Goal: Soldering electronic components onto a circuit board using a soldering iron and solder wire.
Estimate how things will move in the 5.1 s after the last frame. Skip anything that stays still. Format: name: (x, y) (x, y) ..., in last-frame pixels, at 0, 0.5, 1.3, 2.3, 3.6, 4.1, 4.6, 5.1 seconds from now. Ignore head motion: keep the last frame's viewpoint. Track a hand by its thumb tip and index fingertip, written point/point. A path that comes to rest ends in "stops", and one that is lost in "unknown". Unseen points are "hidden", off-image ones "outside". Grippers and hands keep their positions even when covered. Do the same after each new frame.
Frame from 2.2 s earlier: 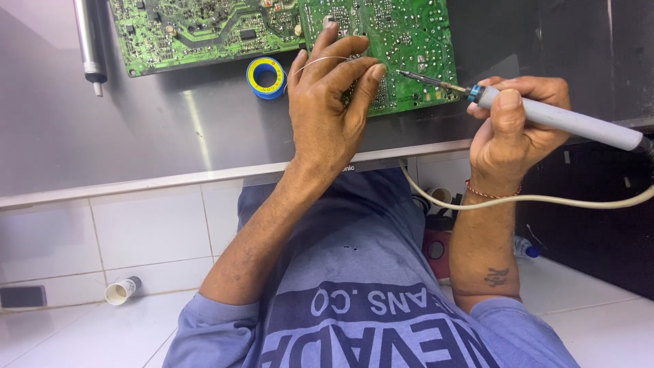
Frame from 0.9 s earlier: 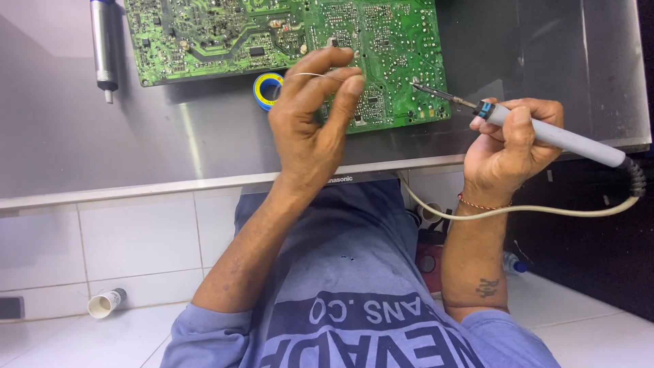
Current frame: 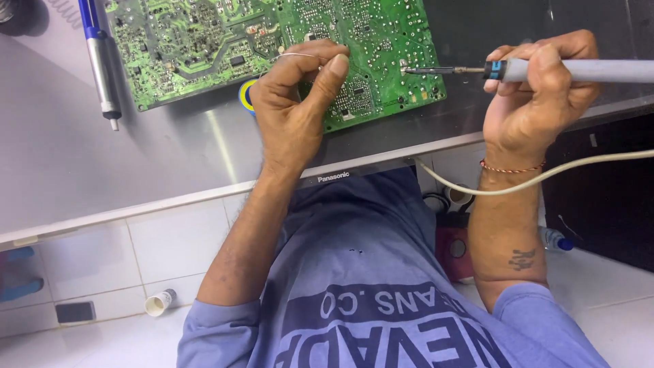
grey soldering iron: (552, 71) (533, 83) (516, 94) (511, 91) (516, 91) (520, 90) (520, 89) (525, 91)
thin silver solder wire: (305, 55) (331, 70) (320, 61) (325, 66) (323, 61) (325, 62) (327, 53) (319, 54)
left hand: (342, 63)/(343, 63) (375, 84)/(376, 81) (359, 71)/(359, 74) (367, 76)/(367, 72) (362, 71)/(365, 69) (360, 70)/(365, 68) (370, 64)/(369, 62) (358, 70)/(363, 66)
right hand: (539, 52)/(535, 64) (505, 64)/(509, 72) (495, 77)/(504, 82) (490, 75)/(498, 78) (499, 73)/(504, 78) (501, 73)/(504, 78) (499, 69)/(502, 71) (504, 73)/(509, 75)

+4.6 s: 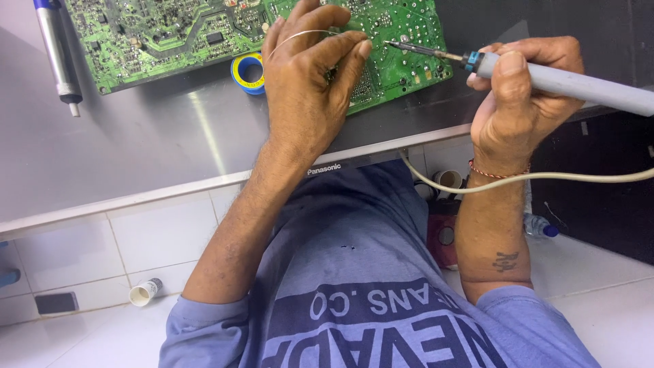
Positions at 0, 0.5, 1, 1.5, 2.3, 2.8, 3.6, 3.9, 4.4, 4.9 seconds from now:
grey soldering iron: (531, 77) (538, 79) (527, 67) (527, 60) (536, 64) (522, 69) (533, 70) (531, 69) (509, 49) (467, 32)
thin silver solder wire: (319, 31) (310, 31) (312, 42) (305, 42) (203, 95) (202, 163) (220, 87) (226, 81) (212, 44) (212, 35)
small dark green circuit board: (368, 34) (361, 30) (353, 27) (355, 26) (355, 34) stops
left hand: (368, 44)/(367, 42) (355, 51)/(360, 46) (358, 66)/(361, 66) (351, 66)/(357, 65) (227, 95)/(222, 85) (216, 198)/(223, 182) (237, 100)/(265, 105) (246, 88)/(243, 83) (260, 54)/(258, 45) (267, 47)/(264, 43)
right hand: (511, 54)/(513, 56) (517, 59)/(520, 60) (507, 54)/(501, 47) (512, 43)/(506, 40) (521, 48)/(522, 46) (517, 53)/(518, 47) (519, 54)/(520, 48) (518, 53)/(516, 48) (478, 44)/(499, 29) (448, 22)/(459, 19)

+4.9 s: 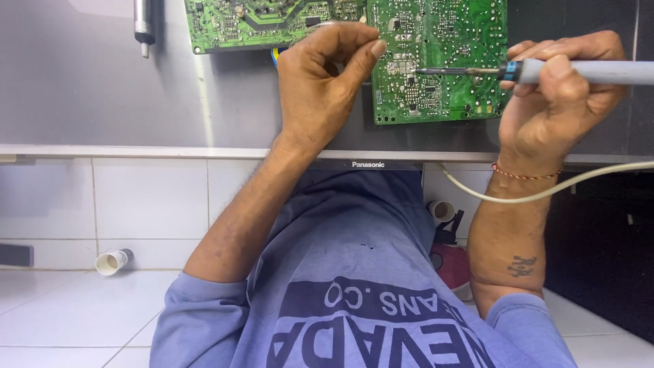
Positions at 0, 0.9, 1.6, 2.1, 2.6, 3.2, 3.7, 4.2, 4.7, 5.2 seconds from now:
grey soldering iron: (562, 72) (529, 87) (524, 84) (524, 85) (523, 85) (523, 86) (524, 86) (524, 86) (526, 87) (543, 88)
thin silver solder wire: (332, 22) (321, 33) (324, 34) (324, 34) (324, 35) (323, 37) (323, 37) (325, 38) (324, 37) (320, 34)
left hand: (382, 45)/(377, 40) (370, 47)/(370, 47) (371, 49)/(372, 48) (372, 51)/(371, 48) (372, 52)/(371, 49) (375, 54)/(372, 49) (375, 53)/(374, 51) (376, 54)/(374, 53) (375, 53)/(372, 50) (372, 48)/(371, 46)
right hand: (550, 59)/(554, 59) (509, 71)/(515, 71) (502, 69)/(511, 71) (501, 69)/(510, 72) (500, 71)/(510, 71) (500, 73)/(510, 73) (499, 70)/(508, 72) (499, 73)/(509, 73) (507, 71)/(512, 73) (526, 73)/(534, 71)

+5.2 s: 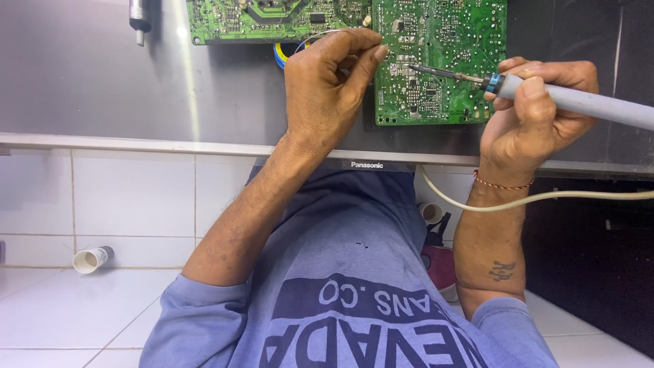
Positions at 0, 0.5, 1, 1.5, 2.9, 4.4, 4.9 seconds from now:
grey soldering iron: (547, 95) (539, 101) (530, 101) (523, 104) (522, 104) (522, 103) (515, 104)
right hand: (532, 80)/(538, 78) (517, 85)/(519, 84) (510, 87)/(513, 86) (501, 89)/(509, 90) (500, 87)/(506, 86) (500, 89)/(506, 87) (492, 90)/(500, 85)

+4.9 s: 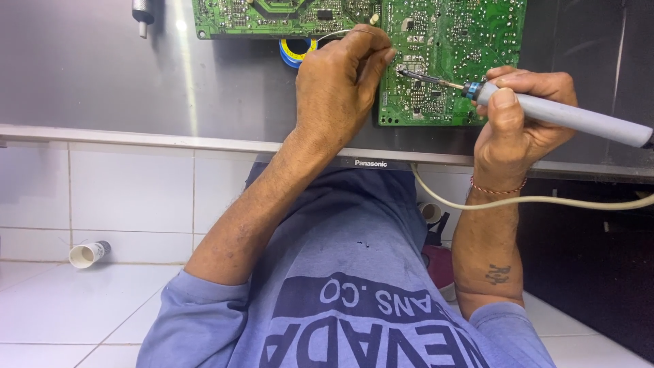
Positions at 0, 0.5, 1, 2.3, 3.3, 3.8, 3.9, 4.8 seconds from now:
grey soldering iron: (526, 105) (524, 107) (522, 107) (522, 105) (535, 133) (525, 156) (527, 158) (586, 106)
right hand: (503, 91)/(511, 86) (500, 92)/(509, 87) (499, 92)/(507, 87) (499, 91)/(509, 89) (522, 110)/(526, 109) (517, 147)/(526, 129) (499, 145)/(530, 132) (568, 102)/(573, 76)

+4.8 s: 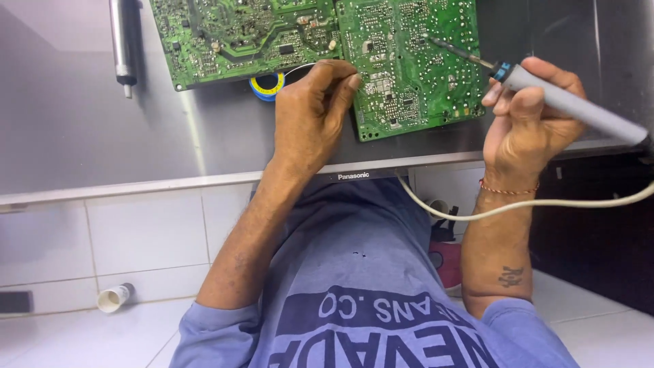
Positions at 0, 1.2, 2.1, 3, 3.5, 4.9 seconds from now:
grey soldering iron: (547, 94) (536, 52) (535, 55) (532, 59) stops
thin silver solder wire: (305, 65) (323, 45) (351, 46) stops
left hand: (355, 79)/(355, 79) (374, 58)/(371, 58) (394, 57)/(391, 55) (389, 57)/(384, 50) stops
right hand: (527, 94)/(531, 67) (512, 31)/(511, 50) (510, 36)/(511, 54) (503, 41)/(500, 53) (501, 40)/(503, 53) (504, 41)/(506, 55)

